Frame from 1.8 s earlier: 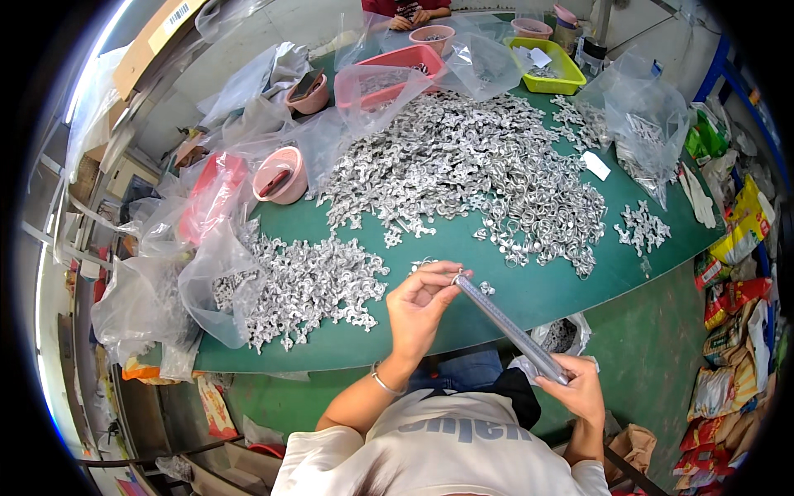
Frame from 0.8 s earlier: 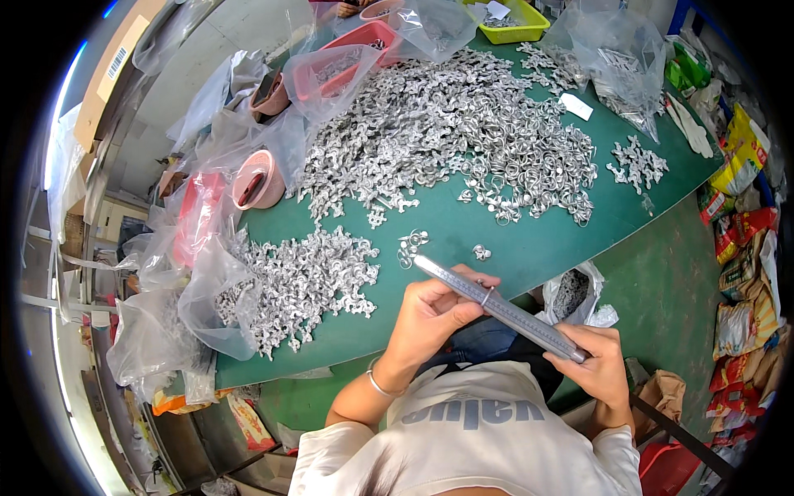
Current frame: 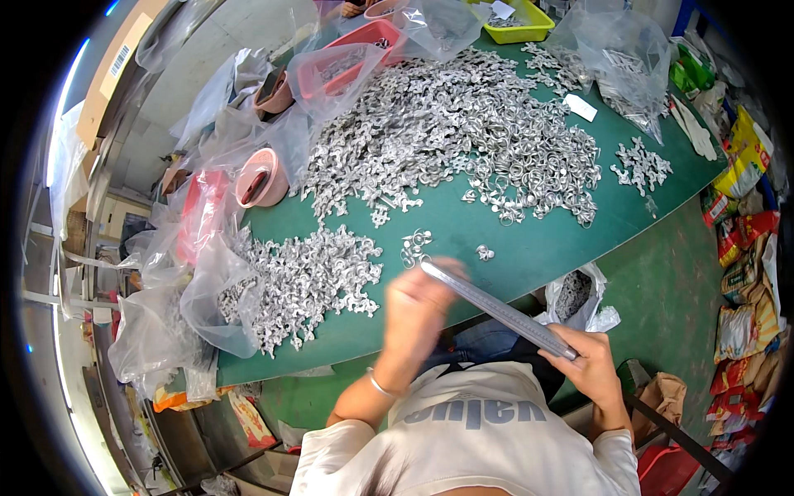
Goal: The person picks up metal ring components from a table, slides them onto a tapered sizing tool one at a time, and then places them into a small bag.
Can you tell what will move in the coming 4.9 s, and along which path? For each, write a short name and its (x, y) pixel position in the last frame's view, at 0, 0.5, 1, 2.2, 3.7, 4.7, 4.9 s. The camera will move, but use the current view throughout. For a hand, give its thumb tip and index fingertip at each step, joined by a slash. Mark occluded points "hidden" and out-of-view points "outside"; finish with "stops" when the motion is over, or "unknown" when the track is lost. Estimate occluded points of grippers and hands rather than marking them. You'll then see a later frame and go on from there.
tapered metal ring sizing mandrel: (500, 310) (547, 280) (540, 216) (485, 212) (507, 317) (499, 330) (493, 327)
silver metal ring: (431, 263) (435, 246) hidden hidden hidden hidden hidden
silver metal ring: (483, 252) (483, 252) (489, 248) (465, 256) (480, 312) (477, 330) (469, 326)
left hand: (447, 288)/(453, 272) (442, 256)/(436, 237) (482, 252)/(480, 246) (451, 255)/(463, 243) (480, 319)/(482, 290) (476, 343)/(484, 315) (475, 341)/(484, 313)
right hand: (546, 357)/(551, 335) (565, 336)/(569, 317) (515, 283)/(526, 272) (505, 258)/(512, 249) (564, 350)/(559, 332) (560, 362)/(550, 340) (548, 362)/(545, 342)

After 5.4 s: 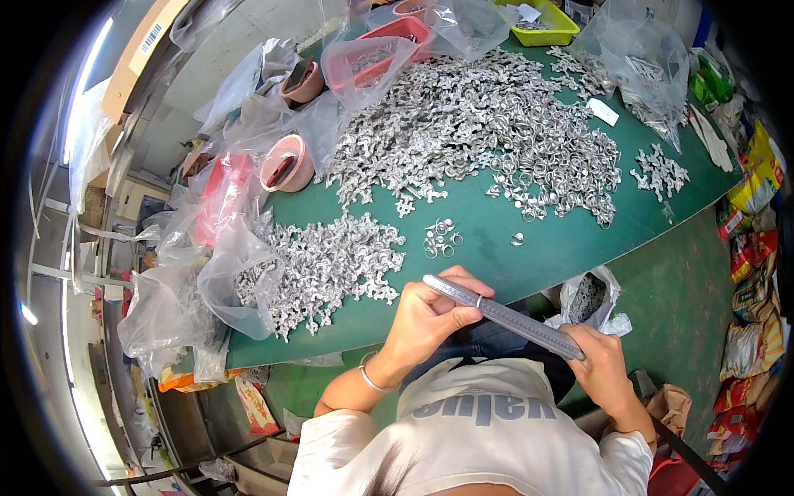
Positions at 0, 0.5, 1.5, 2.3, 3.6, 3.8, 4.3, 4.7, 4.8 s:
tapered metal ring sizing mandrel: (504, 316) (566, 244) (577, 201) (588, 202) (577, 212) (583, 223) (563, 227) (556, 261) (556, 267)
silver metal ring: (479, 301) (476, 266) (534, 301) (526, 317) (481, 256) (454, 243) hidden hidden hidden
silver metal ring: (517, 238) (517, 238) (517, 238) (517, 238) (517, 238) (517, 238) (517, 238) (498, 239) (494, 239)
left hand: (474, 303)/(475, 285) (452, 253)/(481, 257) (517, 275)/(538, 301) (508, 291)/(522, 316) (477, 261)/(479, 250) (455, 250)/(459, 239) (497, 244)/(498, 231) (502, 250)/(498, 231) (498, 251)/(493, 230)
right hand: (571, 355)/(567, 332) (556, 329)/(558, 322) (547, 293)/(540, 298) (538, 310)/(536, 309) (546, 294)/(546, 284) (564, 286)/(565, 281) (555, 285)/(557, 280) (562, 322)/(564, 312) (562, 327)/(564, 316)

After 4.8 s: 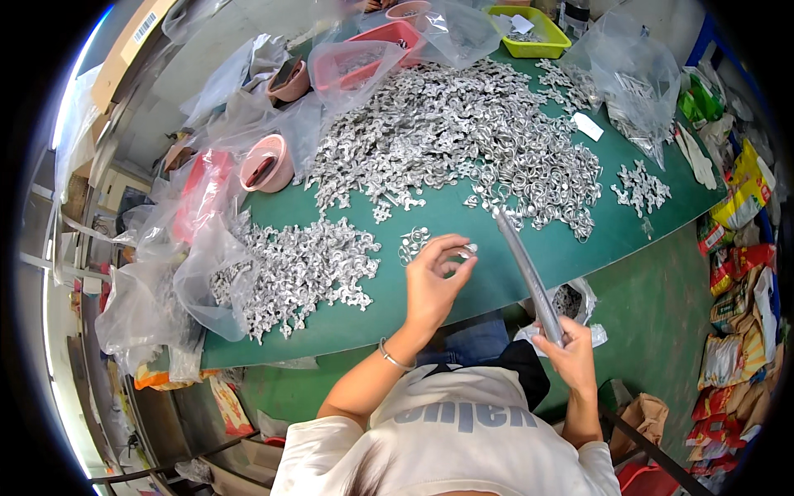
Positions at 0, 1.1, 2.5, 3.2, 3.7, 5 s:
tapered metal ring sizing mandrel: (531, 279) (507, 320) (489, 340) (523, 304) (525, 292) (506, 302)
silver metal ring: (469, 250) (494, 303) (488, 339) (413, 267) hidden hidden
left hand: (472, 261)/(468, 241) (482, 306)/(494, 285) (491, 363)/(497, 330) (421, 275)/(420, 259) (421, 237)/(420, 230) (449, 269)/(442, 238)
right hand: (535, 339)/(538, 328) (539, 370)/(547, 353) (548, 373)/(543, 357) (550, 350)/(553, 345) (543, 340)/(551, 337) (540, 349)/(542, 337)

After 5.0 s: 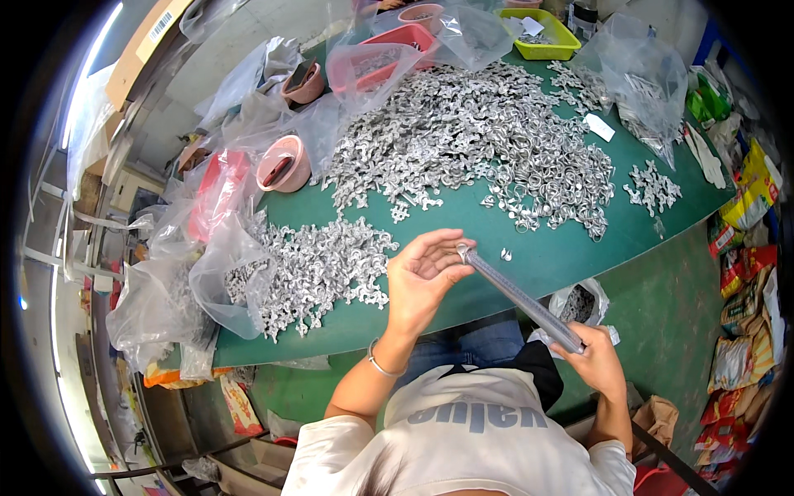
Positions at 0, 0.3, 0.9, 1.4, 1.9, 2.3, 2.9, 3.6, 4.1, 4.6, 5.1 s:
tapered metal ring sizing mandrel: (522, 300) (519, 311) (506, 332) (501, 338) (515, 326) (570, 285) (598, 280) (599, 312) (573, 261) (535, 187) (587, 209)
silver metal ring: (465, 254) (502, 301) (506, 329) (503, 337) (398, 264) hidden hidden hidden hidden hidden hidden
left hand: (468, 266)/(461, 235) (500, 317)/(499, 280) (505, 343)/(506, 312) (508, 356)/(499, 325) (403, 269)/(402, 251) (451, 257)/(453, 239) (468, 264)/(466, 250) (497, 346)/(504, 338) (436, 282)/(428, 263) (470, 263)/(465, 235) (582, 171)/(579, 152)
right hand: (555, 346)/(557, 334) (566, 349)/(561, 334) (567, 370)/(559, 350) (566, 371)/(557, 352) (571, 363)/(563, 348) (578, 335)/(583, 329) (588, 333)/(590, 328) (576, 366)/(575, 360) (560, 324)/(558, 316) (545, 259)/(546, 250) (618, 290)/(630, 267)

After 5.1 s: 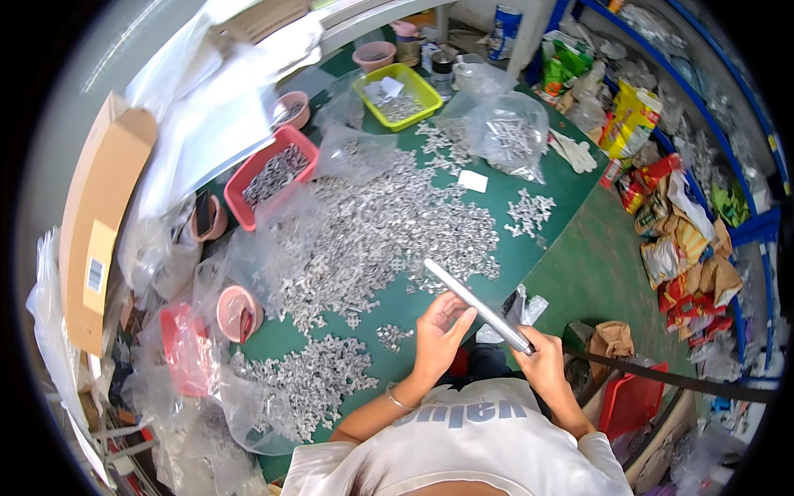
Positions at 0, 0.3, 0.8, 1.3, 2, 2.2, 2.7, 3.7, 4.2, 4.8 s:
tapered metal ring sizing mandrel: (480, 308) (552, 311) (635, 320) (630, 297) (541, 263) (515, 248) (513, 196) (635, 203) (546, 223) (555, 282)
small bunch of silver rings: hidden hidden hidden hidden (441, 279) (433, 279) (485, 265) (539, 266) (504, 275) hidden
left hand: (472, 310)/(467, 291) (546, 307)/(544, 295) (635, 317)/(634, 311) (587, 303)/(584, 297) (448, 278)/(438, 271) (445, 274)/(438, 269) (483, 273)/(485, 260) (541, 275)/(541, 247) (511, 277)/(511, 262) (449, 266)/(444, 246)
right hand: (511, 345)/(514, 331) (564, 354)/(573, 337) (642, 351)/(639, 346) (633, 329)/(632, 330) (531, 301)/(536, 308) (506, 289)/(503, 284) (494, 261)/(485, 253) (550, 280)/(559, 264) (513, 281)/(516, 274) (535, 314)/(537, 314)

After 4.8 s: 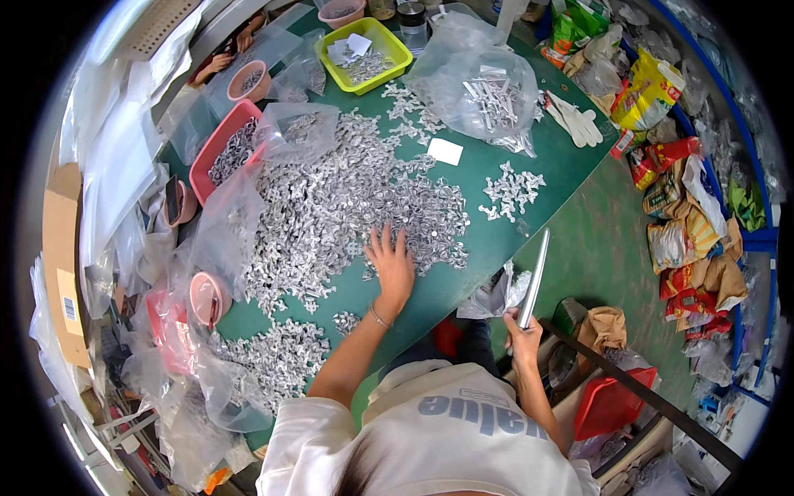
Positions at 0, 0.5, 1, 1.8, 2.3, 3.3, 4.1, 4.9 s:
tapered metal ring sizing mandrel: (535, 280) (541, 294) (519, 218) (554, 215) (571, 237) (618, 336) (674, 308) (690, 356)
pair of silver rings: hidden hidden (432, 232) (458, 302) (477, 316) hidden hidden hidden
left hand: (412, 252)/(406, 229) (448, 243)/(451, 239) (433, 232)/(435, 224) (449, 294)/(461, 283) (473, 311)/(485, 304) (628, 346)/(638, 331) unknown
right hand: (505, 316)/(509, 314) (514, 327)/(516, 325) (488, 267)/(488, 255) (466, 313)/(464, 295) (485, 332)/(482, 319) (598, 367)/(600, 371) (663, 318)/(659, 321) (687, 346)/(684, 346)

